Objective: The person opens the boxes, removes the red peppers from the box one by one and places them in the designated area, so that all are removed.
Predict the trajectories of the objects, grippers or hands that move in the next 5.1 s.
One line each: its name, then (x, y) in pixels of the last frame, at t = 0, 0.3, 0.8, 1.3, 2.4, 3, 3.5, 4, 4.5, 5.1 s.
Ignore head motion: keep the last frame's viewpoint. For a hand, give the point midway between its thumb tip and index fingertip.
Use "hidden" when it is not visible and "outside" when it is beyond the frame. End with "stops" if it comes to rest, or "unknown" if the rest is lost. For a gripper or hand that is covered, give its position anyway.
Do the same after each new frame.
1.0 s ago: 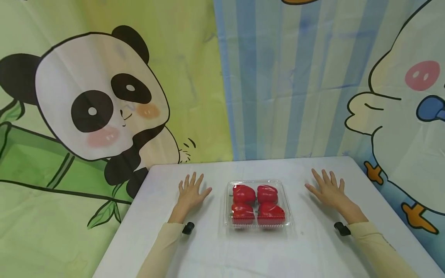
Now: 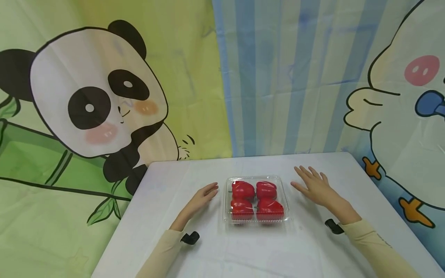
left hand: (216, 188) (219, 198) (220, 213) (222, 219) (221, 223) (222, 225) stops
right hand: (292, 177) (280, 181) (250, 200) (224, 223) stops

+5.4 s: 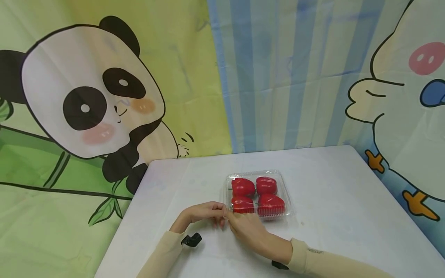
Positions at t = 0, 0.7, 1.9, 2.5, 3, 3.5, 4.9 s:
clear plastic clamshell box: (257, 195) (256, 195) (257, 194) (256, 190) (257, 184) (257, 183) (257, 189)
left hand: (225, 219) (224, 194) (228, 189) unknown
right hand: (225, 217) (254, 218) (291, 195) (288, 162) (283, 146) (280, 155) (278, 169)

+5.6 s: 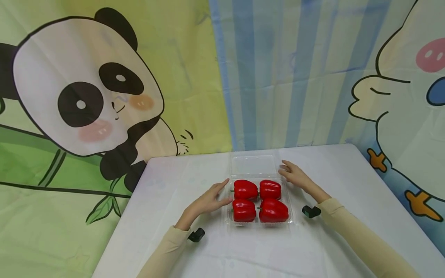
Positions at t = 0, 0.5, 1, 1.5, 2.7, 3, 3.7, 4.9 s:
right hand: (279, 167) (280, 166) (280, 166) (280, 166) (275, 166) (269, 167) (254, 181) (243, 197)

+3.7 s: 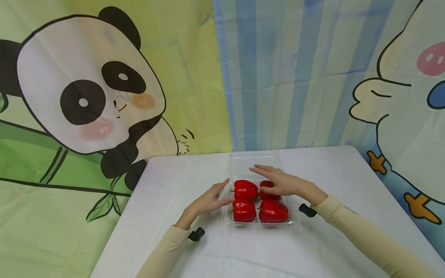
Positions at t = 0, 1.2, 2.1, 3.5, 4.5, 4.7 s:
right hand: (254, 181) (244, 197) (243, 197) (242, 194) stops

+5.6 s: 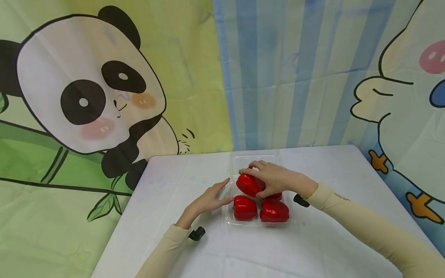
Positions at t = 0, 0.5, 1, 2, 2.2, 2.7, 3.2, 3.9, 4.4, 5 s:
red bell pepper: (250, 184) (255, 177) (265, 171) (285, 166) (289, 166) (296, 168) (300, 171) stops
right hand: (248, 185) (253, 177) (263, 171) (283, 167) (287, 167) (293, 169) (297, 172) stops

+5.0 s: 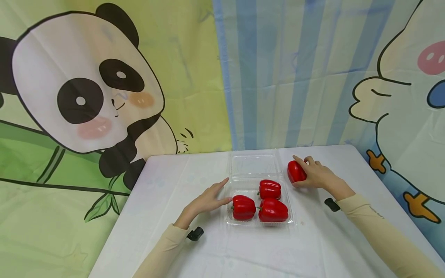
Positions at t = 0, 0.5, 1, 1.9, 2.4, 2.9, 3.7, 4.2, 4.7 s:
right hand: (294, 172) (293, 172) (292, 171) (288, 171) (286, 171) (283, 171) (263, 180) (248, 193) (242, 207)

